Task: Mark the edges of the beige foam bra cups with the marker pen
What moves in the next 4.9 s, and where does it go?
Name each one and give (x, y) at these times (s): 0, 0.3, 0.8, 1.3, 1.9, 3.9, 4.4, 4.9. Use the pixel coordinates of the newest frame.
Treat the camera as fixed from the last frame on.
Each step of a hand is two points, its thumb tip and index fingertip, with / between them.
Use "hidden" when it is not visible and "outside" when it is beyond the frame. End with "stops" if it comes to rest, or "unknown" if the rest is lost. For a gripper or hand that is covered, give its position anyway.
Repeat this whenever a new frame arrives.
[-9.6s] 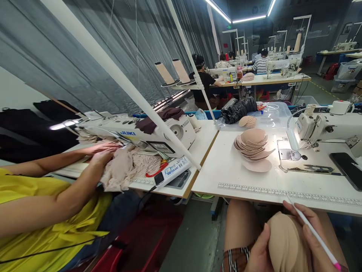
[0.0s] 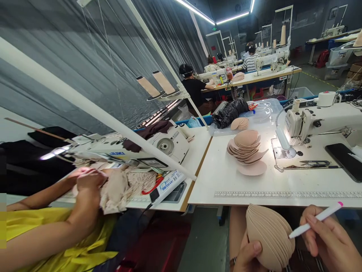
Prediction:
stack of beige foam bra cups: (270, 236) (270, 237) (271, 237) (270, 235) (271, 235) (260, 121) (266, 125) (266, 125)
left hand: (255, 241)/(260, 210) (256, 243)/(262, 210) (258, 244)/(262, 210) (258, 242)/(259, 210) (259, 241)/(261, 209) (267, 107)/(267, 109) (257, 121)/(256, 122) (242, 176)/(249, 177)
right hand: (309, 210)/(309, 236) (307, 212)/(303, 232) (308, 214)/(307, 239) (306, 214)/(303, 236) (305, 216)/(301, 237) unknown

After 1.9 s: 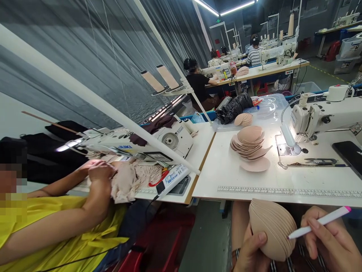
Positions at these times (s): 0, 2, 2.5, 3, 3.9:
stack of beige foam bra cups: (273, 230) (264, 117) (270, 121) stops
left hand: (261, 236)/(263, 204) (272, 102)/(271, 105) (261, 117)/(260, 118) (245, 171)/(252, 173) (230, 169)/(233, 163)

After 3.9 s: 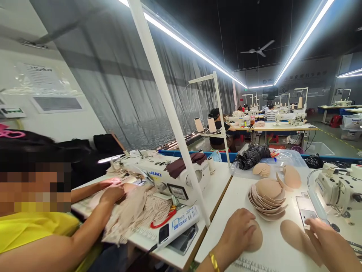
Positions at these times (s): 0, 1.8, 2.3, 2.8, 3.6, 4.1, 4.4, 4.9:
stack of beige foam bra cups: (295, 236) hidden hidden (296, 243) (296, 245) (296, 245) (296, 245) (299, 244)
left hand: (251, 228)/(255, 221) (250, 209)/(254, 198) (246, 213)/(245, 216) (232, 227)/(237, 213) (252, 208)/(252, 212) (253, 212)/(259, 215) (251, 210)/(252, 216) (265, 233)/(267, 237)
right hand: (311, 230)/(307, 233) (266, 210)/(264, 214) unknown

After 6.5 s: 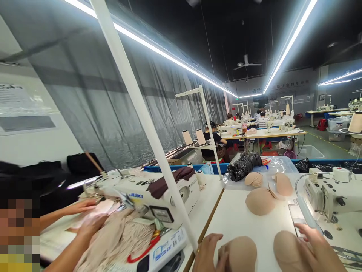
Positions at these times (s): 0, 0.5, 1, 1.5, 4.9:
stack of beige foam bra cups: (240, 255) (243, 246) (240, 247) (245, 251) (239, 245)
left hand: (229, 251)/(224, 242) (239, 253)/(241, 224) (237, 237)/(235, 229) (244, 242)/(249, 229) unknown
right hand: (295, 238)/(292, 230) (276, 205)/(276, 208) (282, 232)/(280, 234) (285, 236)/(281, 232) (274, 223)/(262, 215)

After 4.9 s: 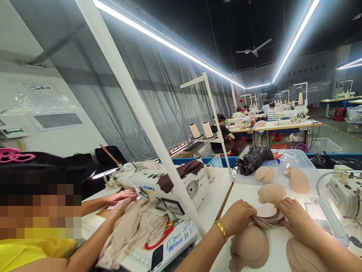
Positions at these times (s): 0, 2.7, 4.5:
stack of beige foam bra cups: (305, 257) outside outside
right hand: (288, 220)/(275, 212) outside outside

